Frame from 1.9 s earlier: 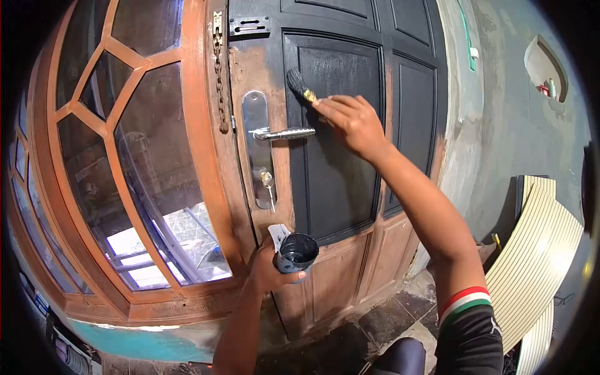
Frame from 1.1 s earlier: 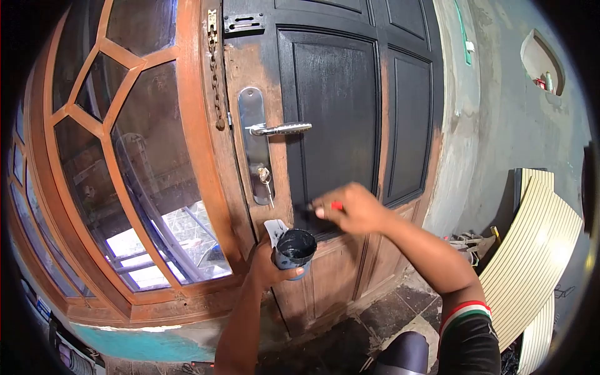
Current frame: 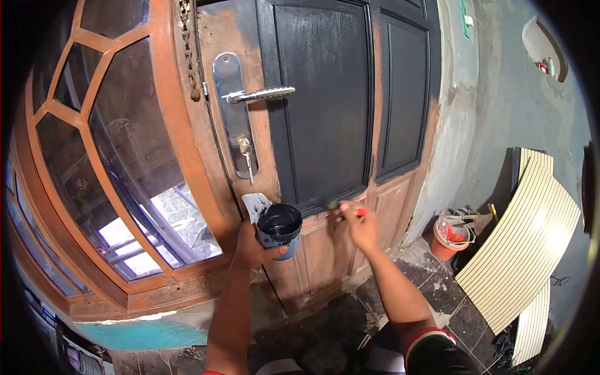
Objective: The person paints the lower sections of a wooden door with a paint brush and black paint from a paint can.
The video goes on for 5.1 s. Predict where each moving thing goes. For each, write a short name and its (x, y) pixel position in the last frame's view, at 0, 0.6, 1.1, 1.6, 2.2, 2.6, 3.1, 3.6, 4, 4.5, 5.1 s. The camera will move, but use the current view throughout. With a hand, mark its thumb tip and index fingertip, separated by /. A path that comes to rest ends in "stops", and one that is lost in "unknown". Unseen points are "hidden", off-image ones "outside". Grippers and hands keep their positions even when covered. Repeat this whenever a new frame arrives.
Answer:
paint brush with red-tipped handle: (343, 207) (332, 214) (318, 225) (364, 206) (355, 210) (366, 202) (387, 186) (391, 212) (404, 209) (397, 199) (365, 227)
small can of black paint: (279, 229) (280, 228) (287, 272) (309, 317) (321, 329) (300, 327) (315, 313) (341, 274) (353, 248) (355, 245) (358, 244)
left hand: (286, 249)/(276, 214) (292, 247)/(281, 216) (298, 290)/(281, 262) (323, 332)/(305, 307) (332, 342)/(319, 319) (311, 342)/(299, 317) (330, 320)/(317, 302) (359, 281)/(337, 268) (370, 257)/(348, 243) (369, 254)/(346, 239) (371, 253)/(349, 234)
right hand: (343, 207)/(339, 207) (331, 213)/(327, 211) (317, 226)/(316, 219) (361, 208)/(364, 202) (354, 213)/(356, 207) (361, 206)/(364, 206) (389, 190)/(390, 191) (398, 216)/(395, 211) (415, 204)/(411, 206) (401, 200)/(401, 192) (366, 234)/(363, 227)

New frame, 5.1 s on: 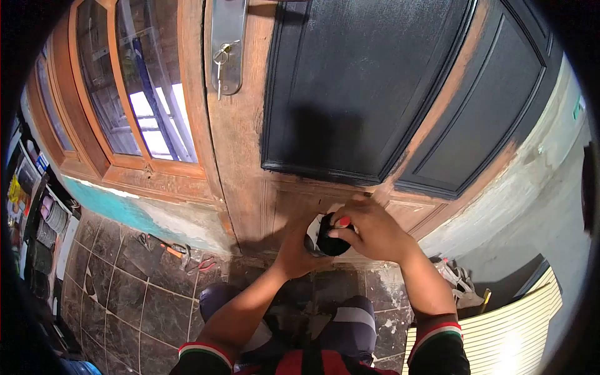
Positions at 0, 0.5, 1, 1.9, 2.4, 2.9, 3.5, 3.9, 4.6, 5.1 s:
paint brush with red-tipped handle: (339, 225) (355, 240) (396, 237) (448, 161) (458, 149) (458, 128) (435, 177) hidden hidden (518, 16)
small can of black paint: (326, 236) (322, 228) (350, 223) (351, 224) (349, 221) stops
left hand: (333, 257)/(324, 219) (326, 247)/(310, 210) (357, 243)/(345, 209) (360, 246)/(345, 210) (360, 241)/(348, 210) (351, 241)/(341, 211) (357, 245)/(348, 213) stops
right hand: (334, 234)/(338, 224) (364, 251)/(358, 242) (396, 246)/(401, 242) (446, 172)/(452, 171) (455, 156)/(459, 158) (462, 131)/(459, 132) (438, 183)/(441, 179) unknown

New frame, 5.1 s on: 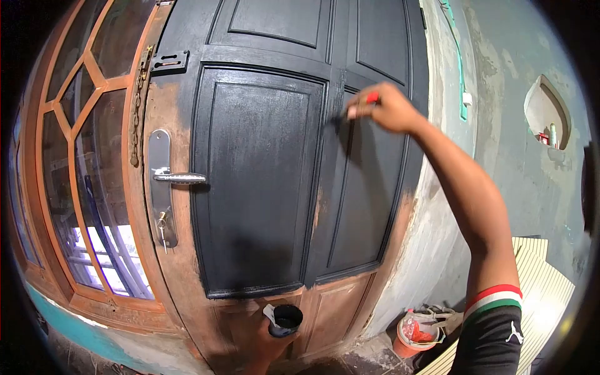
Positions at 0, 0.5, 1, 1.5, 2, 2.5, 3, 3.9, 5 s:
paint brush with red-tipped handle: (353, 109) (343, 168) (341, 179) (353, 139) (330, 226) (322, 271) (341, 201) (319, 291) (310, 221)
right hand: (353, 113)/(352, 108) (346, 174)/(346, 168) (356, 193)/(343, 179) (353, 142)/(353, 136) (329, 231)/(331, 230) (328, 281)/(326, 273) (352, 222)/(347, 211) (327, 300)/(326, 296) (296, 214)/(315, 221)

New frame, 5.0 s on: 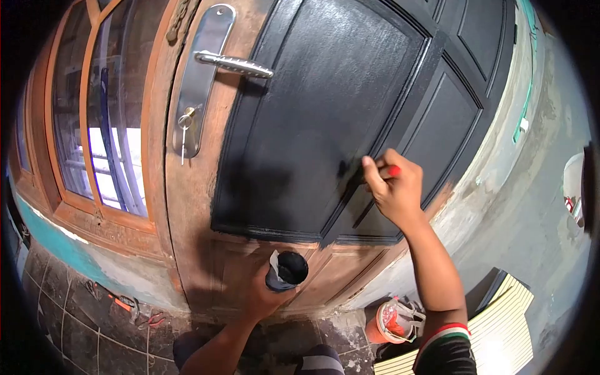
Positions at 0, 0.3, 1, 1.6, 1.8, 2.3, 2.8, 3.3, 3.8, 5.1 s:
paint brush with red-tipped handle: (377, 172) (420, 95) (376, 135) (405, 115) (338, 229) (420, 123) (457, 76) (454, 69) (438, 83) (363, 216)
small can of black paint: (288, 271) (287, 269) (282, 267) (276, 264) (274, 263) (281, 268) (282, 269) (281, 271) (279, 271) (276, 266)
left hand: (299, 289)/(286, 265) (298, 286)/(284, 262) (296, 284)/(282, 261) (287, 281)/(273, 255) (287, 280)/(271, 252) (295, 287)/(283, 259) (294, 288)/(281, 259) (294, 289)/(281, 260) (290, 289)/(277, 261) (289, 283)/(272, 254)
right hand: (364, 159)/(382, 175) (410, 80)/(425, 94) (377, 145)/(382, 140) (403, 122)/(409, 117) (332, 238)/(342, 235) (423, 121)/(420, 127) (465, 70)/(457, 77) (463, 59)/(455, 68) (441, 74)/(436, 85) (359, 222)/(363, 220)

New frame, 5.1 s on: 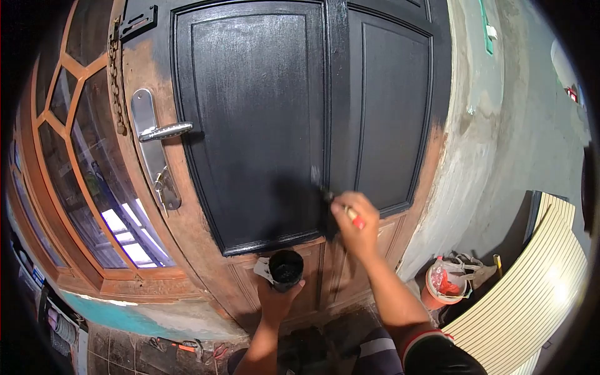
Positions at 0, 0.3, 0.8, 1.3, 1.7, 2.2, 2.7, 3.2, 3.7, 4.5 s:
paint brush with red-tipped handle: (337, 200) (338, 231) (314, 209) (293, 145) (272, 133) (254, 214) (264, 261) (227, 199) (214, 80) (249, 147)
small can of black paint: (285, 270) (284, 271) (283, 269) (282, 271) (253, 273) (225, 269) (211, 271) (215, 269) (215, 270) (226, 271)
left hand: (302, 282)/(278, 261) (302, 282)/(277, 261) (299, 281)/(276, 262) (295, 285)/(272, 264) (271, 282)/(240, 264) (245, 277)/(215, 265) (228, 275)/(204, 267) (236, 275)/(206, 264) (235, 276)/(205, 266) (246, 279)/(216, 265)
right hand: (335, 206)/(338, 203) (335, 233)/(338, 232) (317, 226)/(316, 213) (302, 163)/(293, 150) (266, 137)/(271, 133) (252, 221)/(260, 217) (269, 266)/(265, 258) (243, 216)/(231, 206) (217, 103)/(206, 89) (261, 169)/(246, 156)

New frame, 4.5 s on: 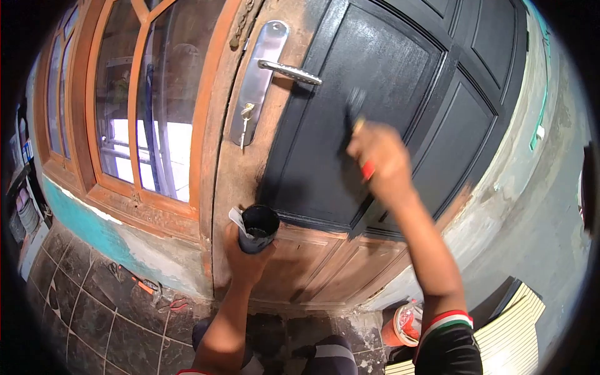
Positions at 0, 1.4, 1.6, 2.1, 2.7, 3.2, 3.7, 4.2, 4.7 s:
paint brush with red-tipped handle: (359, 129) (460, 94) (457, 124) (457, 114) (374, 245) (438, 136) (427, 179) (359, 260) (422, 153)
small can of black paint: (258, 228) (296, 244) (297, 246) (302, 247) (303, 248) (303, 247) (305, 248) (300, 247) (300, 247)
left hand: (275, 243)/(250, 219) (306, 260)/(287, 232) (309, 262)/(289, 233) (313, 264)/(296, 235) (313, 264)/(298, 236) (314, 263)/(299, 233) (317, 266)/(300, 239) (309, 262)/(300, 241) (311, 264)/(300, 239)
right hand: (357, 152)/(356, 135) (459, 103)/(460, 93) (461, 126)/(459, 116) (457, 122)/(457, 113) (378, 248)/(378, 241) (437, 159)/(436, 143) (424, 182)/(422, 178) (361, 272)/(356, 258) (418, 156)/(422, 156)

